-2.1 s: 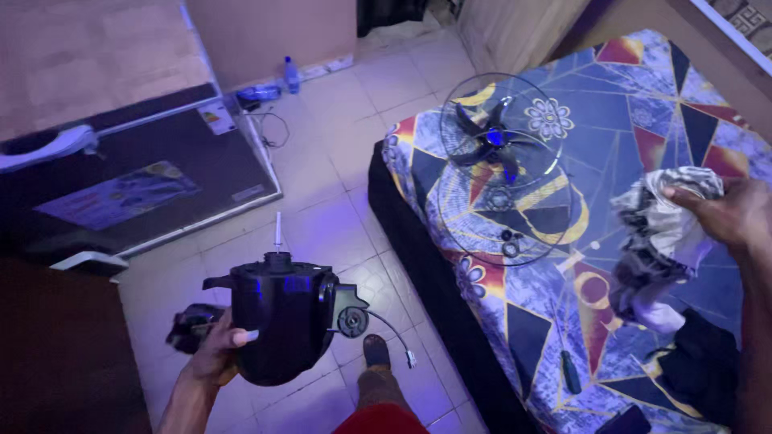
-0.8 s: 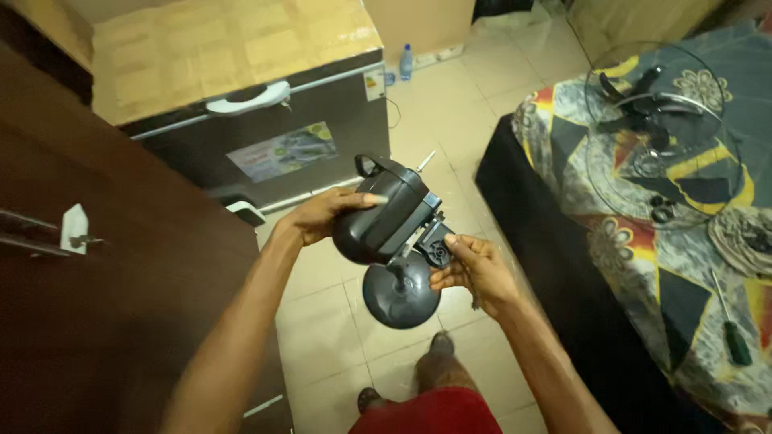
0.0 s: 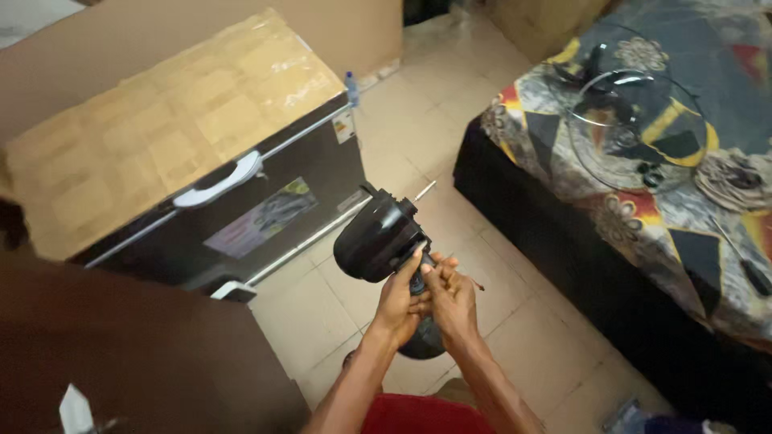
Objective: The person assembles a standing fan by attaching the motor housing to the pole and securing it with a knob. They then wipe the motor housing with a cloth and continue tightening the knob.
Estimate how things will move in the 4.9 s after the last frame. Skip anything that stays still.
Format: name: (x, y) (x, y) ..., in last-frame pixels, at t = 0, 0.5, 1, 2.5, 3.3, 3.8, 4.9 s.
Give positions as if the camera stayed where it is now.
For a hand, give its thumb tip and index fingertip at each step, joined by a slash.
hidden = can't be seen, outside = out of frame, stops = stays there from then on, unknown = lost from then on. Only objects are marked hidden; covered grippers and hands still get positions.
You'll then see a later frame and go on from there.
black fan motor housing: (375, 236) (390, 209) (407, 178) (389, 214) (387, 228) (373, 245) (386, 241)
left hand: (416, 258)/(438, 262) (436, 235)/(449, 237) (450, 187)/(458, 189) (420, 198)/(438, 194) (411, 202)/(429, 200) (390, 209)/(408, 203) (404, 209)/(423, 204)
right hand: (427, 270)/(420, 276) (483, 294)/(465, 306) (464, 264)/(481, 248) (452, 264)/(447, 262) (454, 265)/(448, 259) (459, 262)/(455, 261) (467, 271)/(464, 268)

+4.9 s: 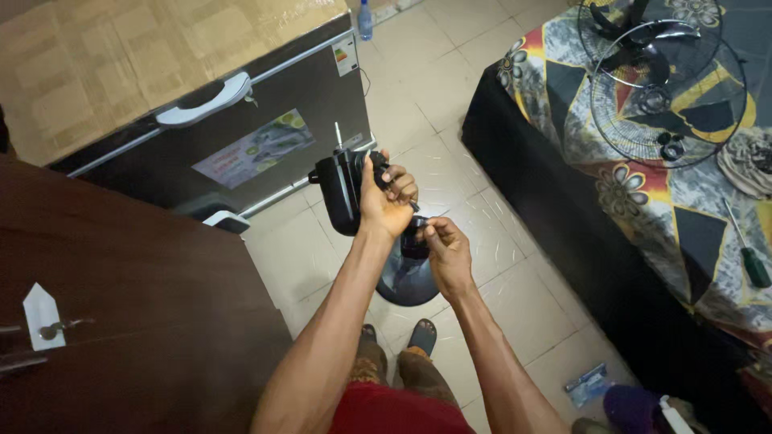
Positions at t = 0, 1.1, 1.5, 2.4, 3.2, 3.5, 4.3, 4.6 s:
black fan motor housing: (343, 190) (335, 187) (336, 187) (354, 160) (381, 147) (386, 148) (391, 154) (390, 158)
left hand: (365, 158)/(385, 153) (370, 160)/(385, 166) (372, 162)/(389, 165) (392, 162)/(412, 167) (417, 167)/(432, 179) (415, 170)/(430, 181) (420, 170)/(432, 184) (422, 166)/(434, 179)
right hand: (427, 229)/(425, 225) (402, 234)/(405, 233) (405, 235)/(408, 234) (400, 236)/(406, 233) (402, 237)/(409, 235) (401, 237)/(407, 235) (400, 237)/(403, 233) (405, 238)/(413, 231)

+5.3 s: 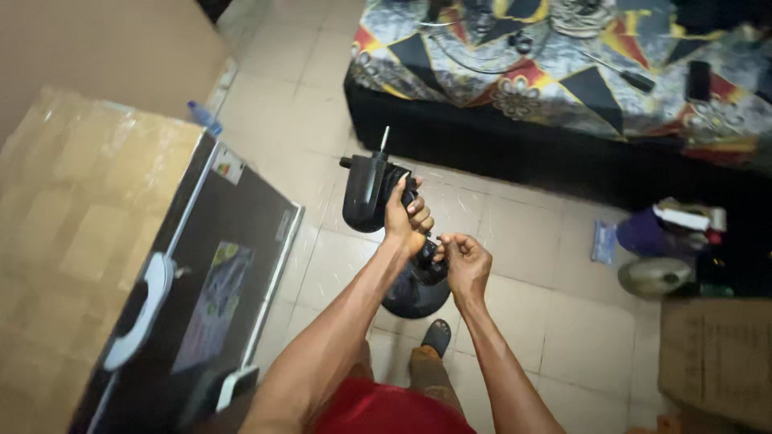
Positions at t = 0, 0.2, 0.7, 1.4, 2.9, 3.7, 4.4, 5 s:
black fan motor housing: (370, 193) (364, 188) (366, 187) (377, 180) (372, 189) (381, 174) (381, 188) (374, 198)
right hand: (446, 236)/(442, 238) (441, 236)/(435, 238) (438, 241)/(433, 242) (435, 242)/(431, 244) (419, 248)/(427, 244) (408, 248)/(416, 244) (417, 253)/(425, 248) (431, 257)/(434, 250)

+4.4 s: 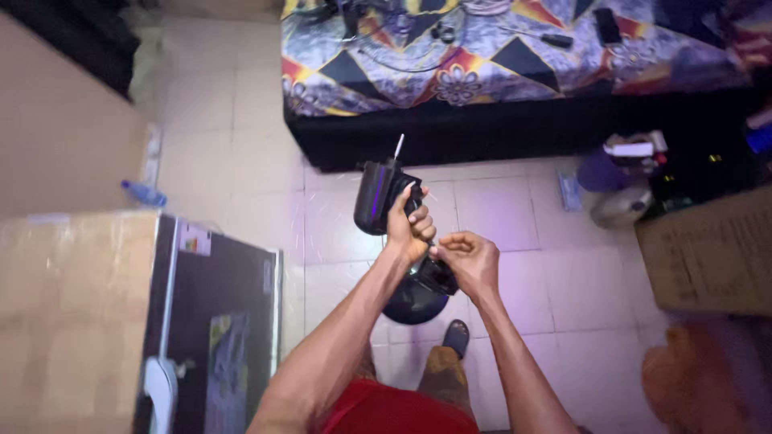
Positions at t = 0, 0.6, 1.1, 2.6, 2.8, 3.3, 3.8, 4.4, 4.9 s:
black fan motor housing: (380, 198) (379, 208) (380, 227) (390, 238) (385, 229) (385, 241) (384, 235) (382, 229) (390, 239)
left hand: (406, 186)/(423, 188) (406, 195)/(426, 190) (391, 199)/(406, 188) (394, 212)/(406, 195) (403, 205)/(414, 190) (392, 212)/(402, 195) (401, 203)/(409, 188) (402, 195)/(405, 178) (396, 201)/(403, 187)
right hand: (436, 249)/(442, 242) (452, 248)/(453, 241) (455, 231)/(451, 225) (459, 220)/(454, 216) (460, 218)/(457, 204) (460, 219)/(455, 209) (461, 216)/(454, 205) (457, 212)/(455, 219) (467, 210)/(463, 208)

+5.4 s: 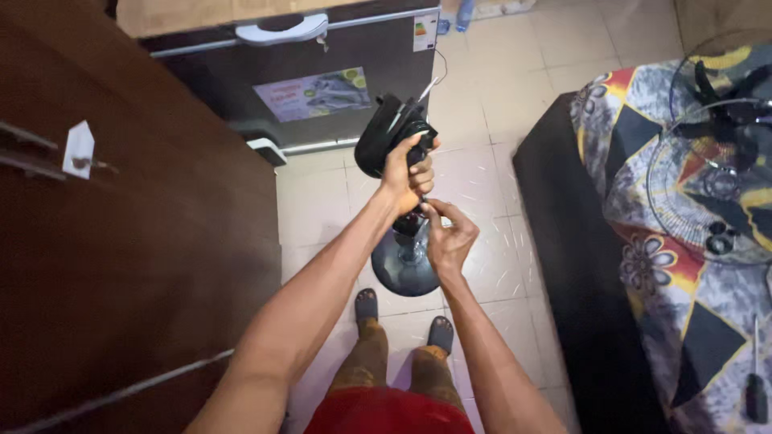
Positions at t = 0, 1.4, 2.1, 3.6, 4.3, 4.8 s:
black fan motor housing: (388, 136) (406, 104) (413, 91) (397, 102) (395, 94) (406, 111)
left hand: (416, 137)/(436, 145) (441, 119)/(459, 134) (430, 138)/(452, 147) (433, 149)/(448, 145) (434, 145)/(447, 137) (432, 165)/(448, 160)
right hand: (426, 207)/(430, 201) (436, 189)/(435, 186) (413, 208)/(418, 201) (426, 203)/(430, 198) (431, 206)/(438, 190) (444, 203)/(445, 189)

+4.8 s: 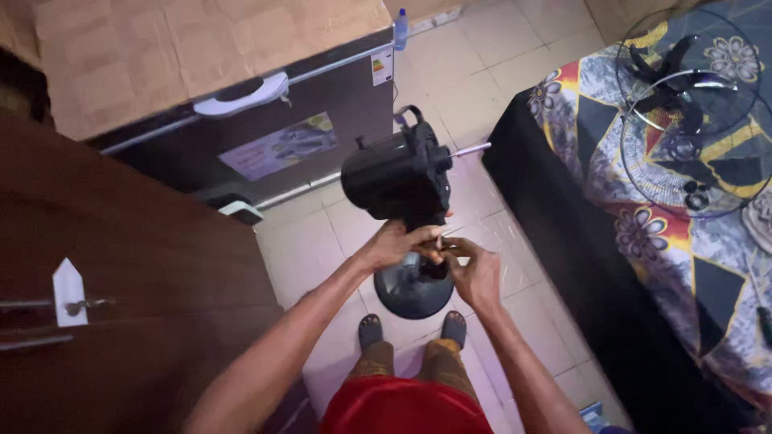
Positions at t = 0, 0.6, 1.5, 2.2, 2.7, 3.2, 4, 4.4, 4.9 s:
black fan motor housing: (396, 175) (416, 176) (418, 179) (429, 182) (430, 178) (451, 182) (451, 198) (411, 141) (414, 152)
left hand: (436, 227)/(447, 215) (447, 235)/(449, 239) (446, 234)/(447, 237) (449, 238)/(447, 245) (455, 236)/(456, 246) (459, 243)/(461, 240) (461, 253)/(456, 255) (447, 201)/(463, 189) (453, 211)/(471, 196)
right hand: (449, 255)/(446, 240) (443, 254)/(448, 251) (443, 256)/(455, 253) (443, 261)/(448, 258) (456, 262)/(458, 254) (445, 260)/(451, 256) (465, 290)/(464, 263) (439, 278)/(445, 248) (460, 260)/(465, 254)

